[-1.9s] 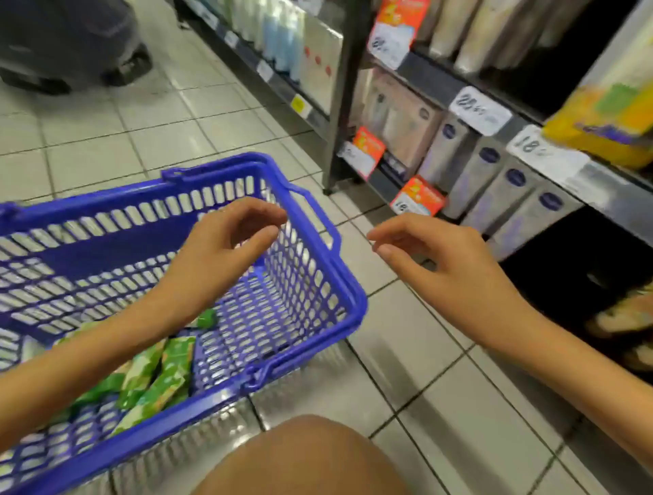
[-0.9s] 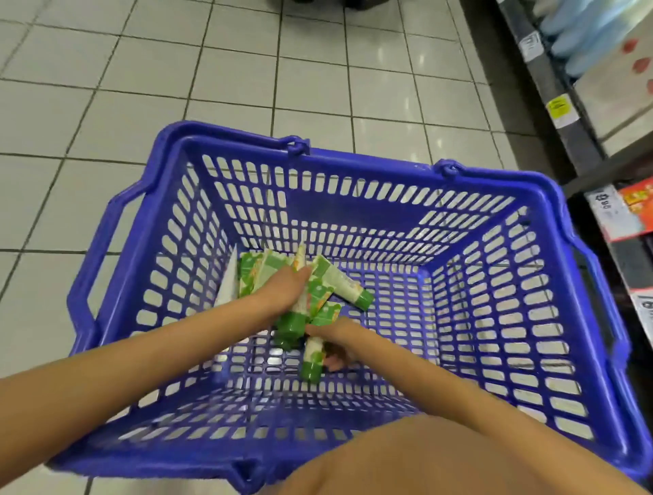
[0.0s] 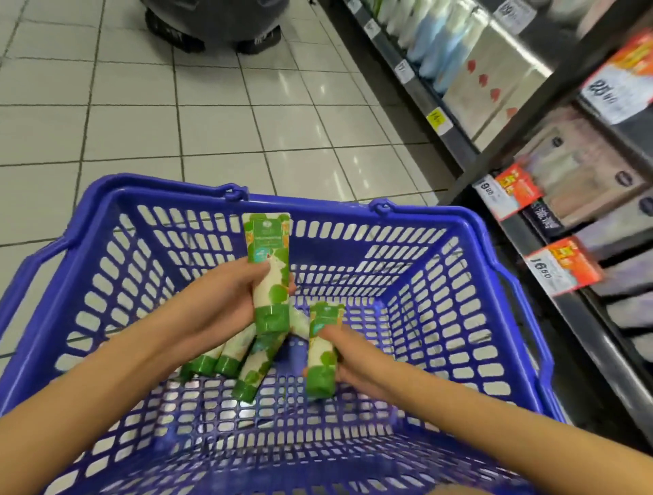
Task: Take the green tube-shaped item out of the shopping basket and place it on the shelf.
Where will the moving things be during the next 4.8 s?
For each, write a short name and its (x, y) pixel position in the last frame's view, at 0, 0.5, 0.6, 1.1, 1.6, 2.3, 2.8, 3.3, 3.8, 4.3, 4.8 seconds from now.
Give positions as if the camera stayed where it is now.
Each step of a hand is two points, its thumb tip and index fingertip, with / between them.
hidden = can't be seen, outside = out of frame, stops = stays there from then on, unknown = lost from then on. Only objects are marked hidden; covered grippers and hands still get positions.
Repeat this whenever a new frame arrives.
green hand cream tube: (269, 272) outside outside outside outside outside stops
green hand cream tube: (323, 348) outside outside outside outside stops
green hand cream tube: (257, 365) (257, 365) (257, 365) (257, 365) (257, 365) (257, 365) (257, 365) (264, 344) (314, 328) outside outside
green hand cream tube: (298, 322) (298, 322) (298, 322) (298, 322) (298, 322) (298, 322) (298, 322) (298, 322) (357, 308) outside hidden
left hand: (278, 260)/(299, 257) outside outside outside outside outside (304, 274)/(322, 272) (262, 368)/(232, 370) (327, 350)/(306, 337) outside outside
right hand: (313, 334)/(307, 334) outside outside outside outside outside (465, 372)/(460, 374) (315, 318)/(328, 310) (343, 337)/(354, 330) outside outside

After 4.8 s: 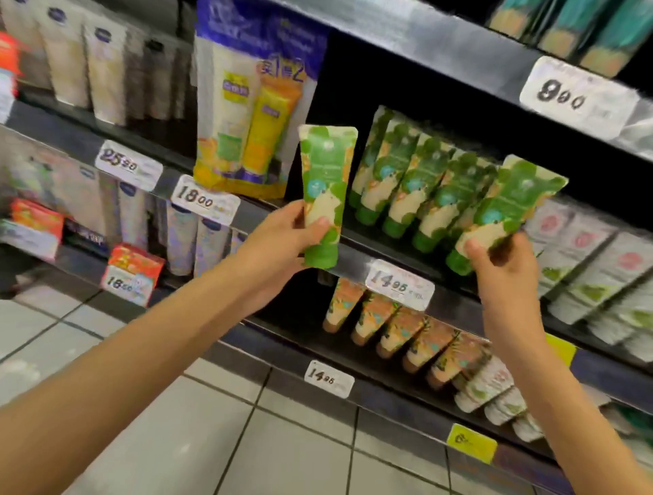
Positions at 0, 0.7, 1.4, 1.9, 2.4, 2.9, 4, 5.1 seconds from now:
green hand cream tube: (417, 188) (417, 188) (417, 188) (417, 188) (417, 188) (403, 183) stops
green hand cream tube: (324, 196) (335, 199) (310, 191) (306, 189) (306, 191) (307, 189) (315, 192) (328, 204)
green hand cream tube: (501, 213) (477, 212) (467, 226) (467, 226) (467, 226) (467, 226) (478, 217) (474, 214)
green hand cream tube: (387, 173) (387, 173) (387, 173) (381, 173) (369, 164) stops
left hand: (329, 217)/(340, 207) (342, 221)/(347, 208) (319, 215)/(323, 203) (316, 213)/(322, 200) (317, 215)/(319, 203) (317, 212)/(321, 202) (323, 219)/(327, 208) (336, 229)/(339, 216)
right hand: (470, 233)/(481, 223) (453, 232)/(475, 220) (435, 157)/(443, 128) (384, 131)/(385, 124) (387, 131)/(397, 110) (399, 144)/(410, 121) (476, 170)/(483, 149) (485, 159)/(504, 136)

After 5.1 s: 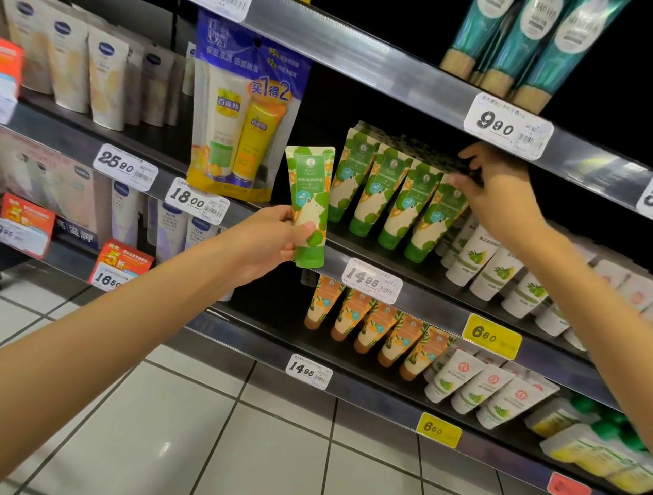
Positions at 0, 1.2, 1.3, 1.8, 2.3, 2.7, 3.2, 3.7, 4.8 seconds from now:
green hand cream tube: (309, 206) (350, 179) stops
green hand cream tube: (436, 219) (413, 209) stops
green hand cream tube: hidden hidden hidden hidden hidden outside outside (223, 216) (386, 198)
green hand cream tube: hidden hidden hidden hidden hidden hidden hidden (173, 178) (304, 198)
left hand: (316, 229)/(319, 218) (292, 212)/(297, 198) (294, 217)/(299, 205) outside unknown
right hand: (446, 173)/(462, 154) (328, 217)/(345, 212) (338, 218)/(357, 213) outside outside unknown

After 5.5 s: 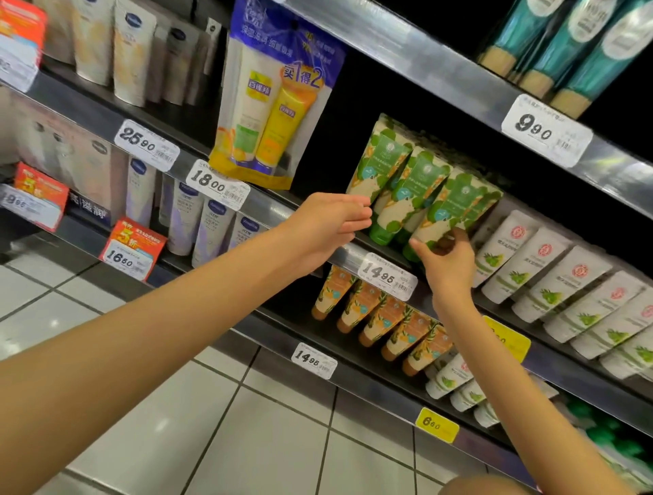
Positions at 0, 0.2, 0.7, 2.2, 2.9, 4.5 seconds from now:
left hand: (365, 212)/(367, 201) (351, 213)/(353, 201) (336, 213)/(339, 202) unknown
right hand: (414, 231)/(446, 224) (415, 232)/(442, 237) (392, 222)/(403, 224) unknown

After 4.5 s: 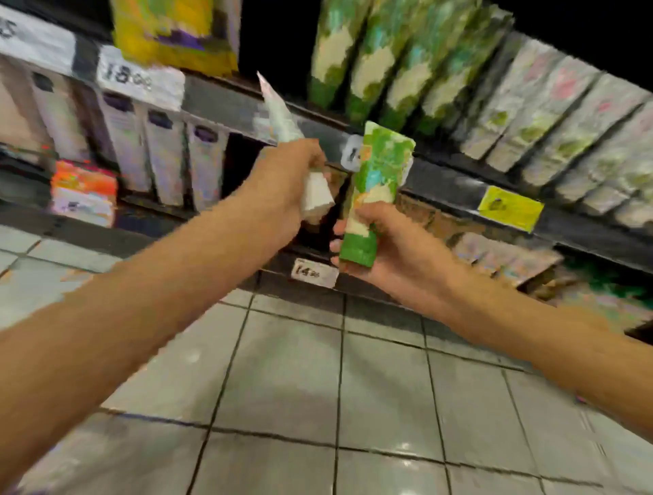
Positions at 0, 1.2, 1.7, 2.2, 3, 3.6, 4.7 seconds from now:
green hand cream tube: (374, 194) (453, 78) (462, 91) (462, 91) hidden hidden hidden
white tube with red logo: (296, 148) (359, 2) (437, 81) (492, 304) (533, 283) stops
left hand: (328, 162)/(325, 155) (391, 10)/outside (466, 90)/(468, 71) (488, 304)/(490, 298) (478, 305)/(478, 298) (471, 307)/(470, 299) (454, 301)/(449, 291)
right hand: (350, 208)/(341, 208) (418, 111)/(441, 108) (475, 99)/(469, 112) (478, 323)/(480, 304) (520, 294)/(526, 285) (513, 295)/(524, 286) (520, 295)/(545, 296)

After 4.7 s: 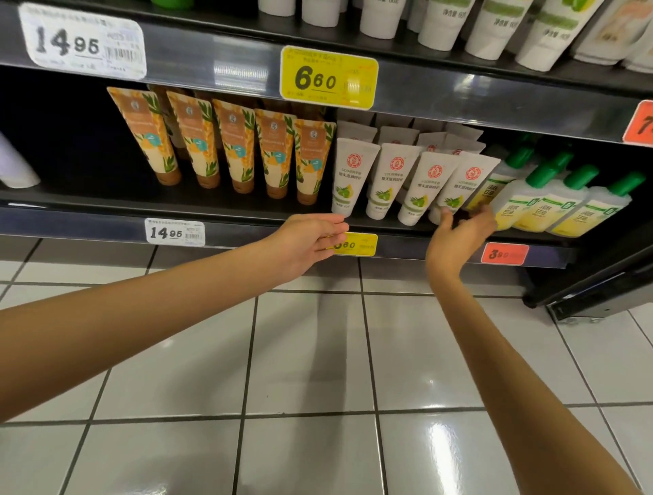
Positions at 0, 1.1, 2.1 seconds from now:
left hand: (341, 232)/(344, 221) (222, 220)/(228, 209) (210, 227)/(223, 216)
right hand: (446, 209)/(480, 204) (305, 201)/(305, 197) (281, 204)/(279, 190)

